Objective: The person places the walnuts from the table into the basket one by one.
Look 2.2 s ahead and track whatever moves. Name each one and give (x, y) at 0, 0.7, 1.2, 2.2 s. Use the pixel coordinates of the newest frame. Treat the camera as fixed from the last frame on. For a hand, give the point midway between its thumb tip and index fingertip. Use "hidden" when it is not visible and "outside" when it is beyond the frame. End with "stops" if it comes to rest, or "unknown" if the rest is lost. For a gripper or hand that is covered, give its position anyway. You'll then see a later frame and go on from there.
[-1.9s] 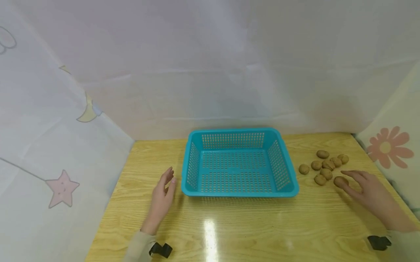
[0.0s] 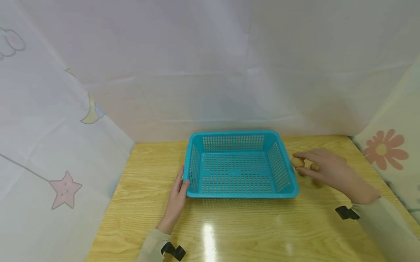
brown walnut: (298, 162) (253, 150) (227, 146) (210, 157)
right hand: (302, 165) (257, 154) (230, 148) (212, 158)

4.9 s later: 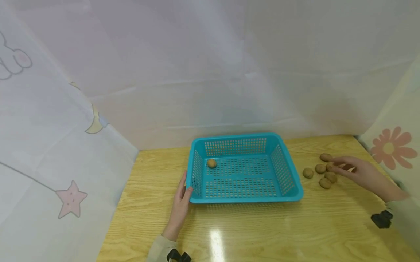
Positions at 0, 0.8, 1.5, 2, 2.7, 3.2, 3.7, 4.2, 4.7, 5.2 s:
brown walnut: (331, 167) (332, 168) (331, 167) (322, 162) (296, 150) (268, 143) (245, 144) (230, 155) (225, 162) (224, 164)
right hand: (337, 167) (337, 170) (337, 168) (329, 164) (301, 151) (274, 145) (248, 146) (233, 157) (227, 163) (230, 158)

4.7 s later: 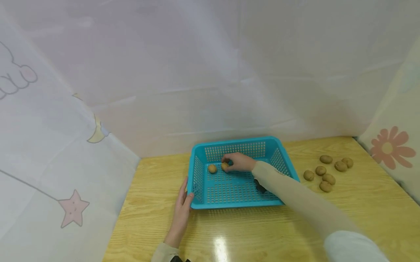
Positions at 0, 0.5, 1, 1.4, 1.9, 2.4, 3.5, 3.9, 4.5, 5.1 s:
brown walnut: (329, 179) (329, 179) (329, 179) (329, 179) (329, 179) (329, 179) (328, 178) (330, 178) (327, 174) (318, 168)
right hand: (227, 167) (229, 162) (239, 159) (258, 153) (292, 158) (317, 167) (335, 180) (336, 180) (334, 175) (326, 169)

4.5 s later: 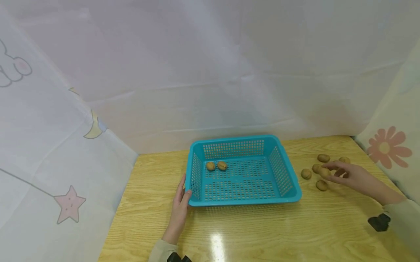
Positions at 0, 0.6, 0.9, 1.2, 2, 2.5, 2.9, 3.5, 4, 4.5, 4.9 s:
brown walnut: (325, 172) (316, 167) (310, 163) (297, 159) (257, 152) (240, 154) (234, 158) (232, 161) stops
right hand: (331, 174) (323, 168) (316, 165) (303, 161) (262, 153) (243, 156) (236, 159) (234, 163) (239, 160) (250, 155) (264, 154)

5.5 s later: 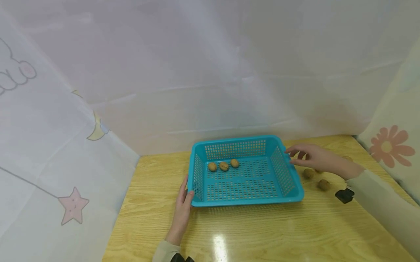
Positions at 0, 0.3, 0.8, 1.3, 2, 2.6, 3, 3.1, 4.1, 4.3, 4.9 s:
brown walnut: (308, 174) (308, 174) (308, 174) (307, 173) (306, 172) (303, 164) (295, 155) (292, 154) (251, 151) (245, 153) (244, 159)
right hand: (293, 158) (305, 162) (315, 171) (314, 174) (311, 172) (308, 165) (299, 156) (296, 155) (255, 153) (248, 156) (247, 159)

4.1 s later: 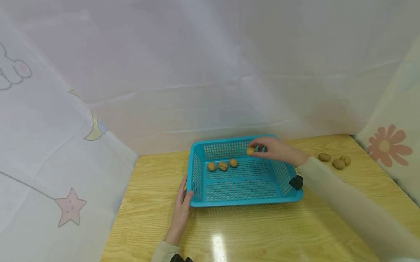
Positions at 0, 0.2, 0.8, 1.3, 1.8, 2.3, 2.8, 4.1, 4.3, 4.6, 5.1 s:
brown walnut: (251, 151) (245, 153) (243, 159) (242, 163) stops
right hand: (255, 153) (248, 156) (246, 158) (245, 163) (248, 157) (257, 150) (281, 149) (346, 156) (351, 157) (352, 159) (349, 160)

